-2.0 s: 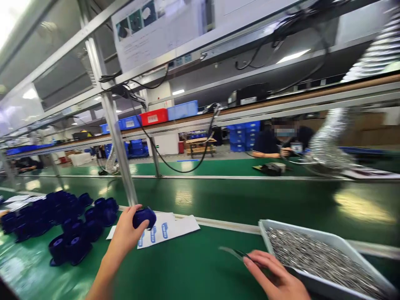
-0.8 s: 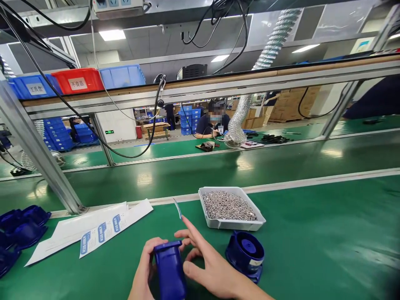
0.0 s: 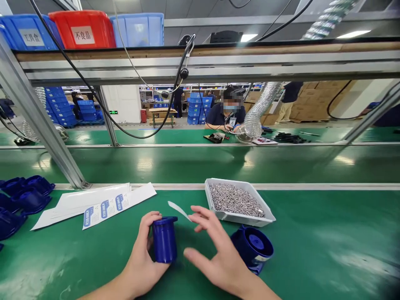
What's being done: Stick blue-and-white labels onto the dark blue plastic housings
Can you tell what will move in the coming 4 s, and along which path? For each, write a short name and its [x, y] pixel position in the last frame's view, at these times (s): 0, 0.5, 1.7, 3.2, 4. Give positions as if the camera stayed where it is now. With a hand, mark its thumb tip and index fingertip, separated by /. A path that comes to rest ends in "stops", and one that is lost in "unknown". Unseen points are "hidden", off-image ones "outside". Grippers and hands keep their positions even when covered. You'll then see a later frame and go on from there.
dark blue plastic housing: [164, 240] [167, 245] stops
blue-and-white label: [179, 211] [185, 245] [182, 258] [182, 257] [180, 254]
left hand: [170, 254]/[160, 220] [169, 259]/[166, 224] [171, 263]/[171, 226] stops
right hand: [191, 252]/[190, 221] [185, 244]/[199, 248] [183, 251]/[195, 260] [182, 248]/[195, 258] [182, 242]/[195, 256]

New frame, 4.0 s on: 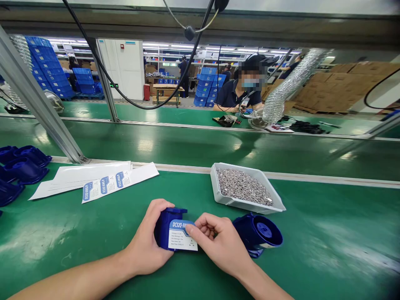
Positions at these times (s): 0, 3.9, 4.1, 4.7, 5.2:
blue-and-white label: [183, 235] hidden [180, 225] [180, 230] [180, 229]

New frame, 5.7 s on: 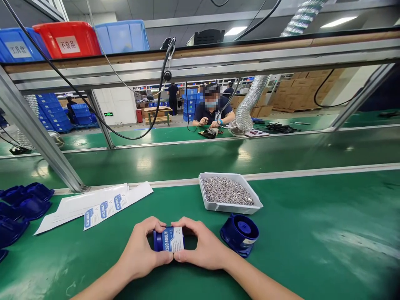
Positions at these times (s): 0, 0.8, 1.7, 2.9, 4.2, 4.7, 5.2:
dark blue plastic housing: [168, 240] [168, 242] [172, 247] [172, 249] [174, 259] [173, 258] [165, 261]
blue-and-white label: [173, 239] [174, 242] [174, 248] [172, 247] [175, 267] [173, 266] [166, 268]
left hand: [169, 257]/[160, 237] [174, 254]/[166, 240] [174, 232]/[170, 215] [161, 221]/[165, 218] [165, 240]/[172, 225] [163, 241]/[169, 223] [149, 215]/[162, 216]
right hand: [177, 262]/[171, 229] [178, 260]/[175, 234] [174, 232]/[180, 236] [166, 260]/[167, 233] [166, 258]/[176, 248] [188, 262]/[176, 237] [174, 236]/[165, 231]

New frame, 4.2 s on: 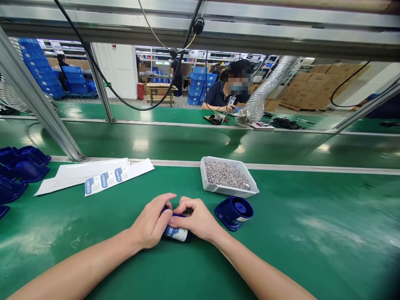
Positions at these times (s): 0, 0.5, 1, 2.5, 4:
dark blue plastic housing: [176, 227] [174, 226] [167, 228] [172, 215] [168, 214]
blue-and-white label: [176, 233] [174, 232] [168, 234] [173, 221] [166, 223]
left hand: [168, 211]/[175, 199] [166, 212]/[172, 197] [154, 189]/[165, 191] [164, 211]/[169, 198] [176, 234]/[166, 198]
right hand: [168, 226]/[177, 218] [189, 231]/[177, 209] [178, 208]/[167, 204] [182, 216]/[168, 210] [178, 214]/[167, 198]

